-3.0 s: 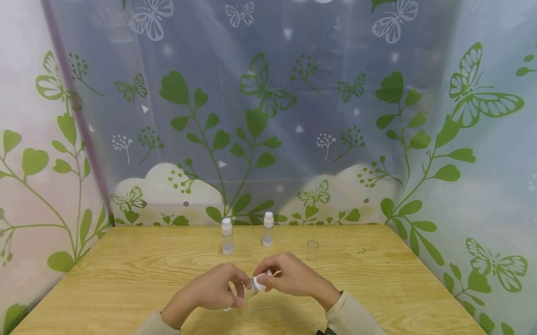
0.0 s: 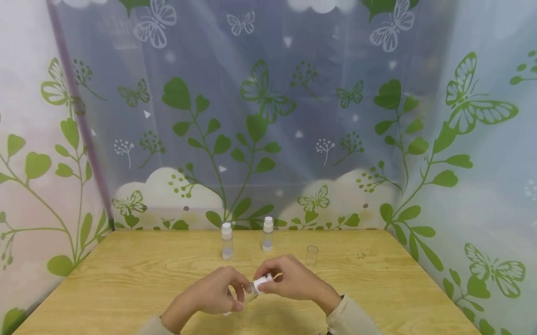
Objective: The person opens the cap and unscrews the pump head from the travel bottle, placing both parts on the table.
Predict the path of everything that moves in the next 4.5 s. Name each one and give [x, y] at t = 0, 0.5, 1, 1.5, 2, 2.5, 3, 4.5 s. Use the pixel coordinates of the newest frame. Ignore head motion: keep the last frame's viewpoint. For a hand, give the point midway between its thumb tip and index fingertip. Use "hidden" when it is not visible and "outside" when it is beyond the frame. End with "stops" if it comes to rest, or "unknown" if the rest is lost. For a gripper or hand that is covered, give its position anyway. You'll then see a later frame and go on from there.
white pump head: [263, 282] [263, 282] [263, 281] [263, 282] [261, 284] [261, 284] [263, 282] [281, 261]
right hand: [257, 278] [257, 279] [258, 279] [257, 279] [257, 270] [257, 275] [258, 277] [275, 259]

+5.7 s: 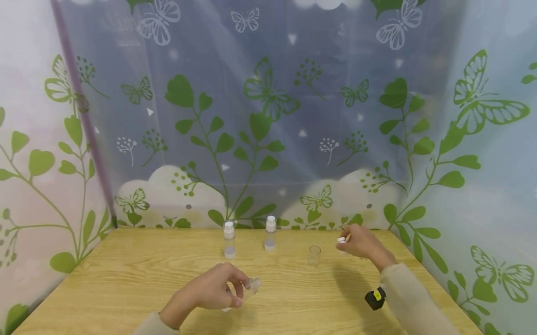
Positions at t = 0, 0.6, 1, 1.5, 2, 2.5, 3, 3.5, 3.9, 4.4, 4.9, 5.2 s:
white pump head: [342, 240] [345, 255] [343, 260] stops
right hand: [334, 240] [334, 246] [332, 249] stops

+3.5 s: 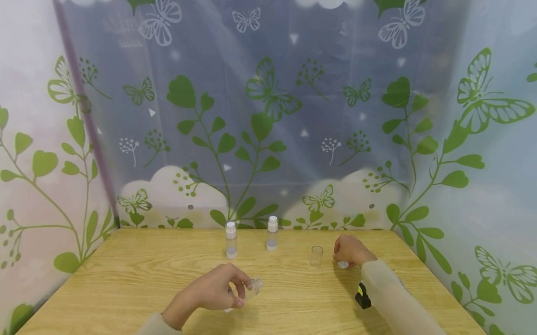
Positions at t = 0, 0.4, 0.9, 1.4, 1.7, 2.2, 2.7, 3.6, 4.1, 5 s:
clear travel bottle body: [248, 293] [248, 293] [248, 293] [249, 292] [249, 292] [249, 292] [249, 292] [268, 269] [281, 254] [293, 251]
left hand: [248, 290] [248, 290] [249, 289] [249, 289] [249, 290] [249, 290] [249, 290] [270, 268] [284, 249] [295, 248]

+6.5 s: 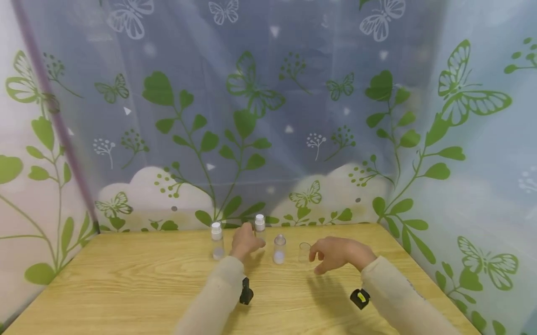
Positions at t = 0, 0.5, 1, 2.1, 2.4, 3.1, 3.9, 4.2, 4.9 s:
clear travel bottle with white pump: [260, 234] [255, 240] [249, 256] [256, 293] [256, 296] [258, 300] [254, 300] [252, 299] [239, 290]
clear plastic cap: [260, 221] [256, 228] [254, 245] [271, 281] [270, 284] [271, 290] [268, 290] [267, 289] [292, 263]
left hand: [260, 233] [257, 243] [248, 261] [254, 295] [253, 296] [257, 300] [254, 300] [252, 298] [238, 293]
right hand: [311, 264] [308, 264] [300, 265] [282, 269] [277, 272] [266, 285] [264, 286] [262, 285] [290, 258]

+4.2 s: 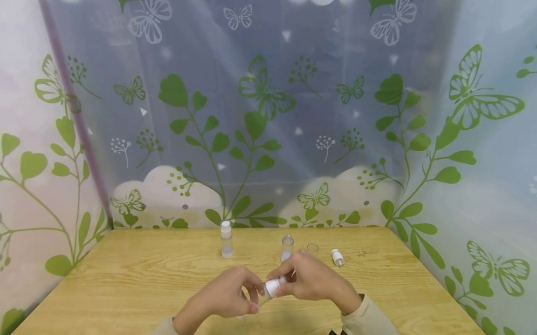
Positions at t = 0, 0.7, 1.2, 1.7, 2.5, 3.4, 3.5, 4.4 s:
clear travel bottle with white pump: [264, 293] [251, 286] [250, 285] [251, 287] [253, 290] [255, 293] [255, 293] [259, 296]
clear plastic cap: [276, 286] [301, 261] [303, 253] [310, 253] [316, 268] [317, 276] [317, 277] hidden
left hand: [261, 295] [247, 290] [247, 289] [249, 291] [251, 294] [253, 298] stops
right hand: [271, 283] [299, 257] [300, 248] [307, 247] [311, 263] [314, 267] [314, 267] [271, 282]

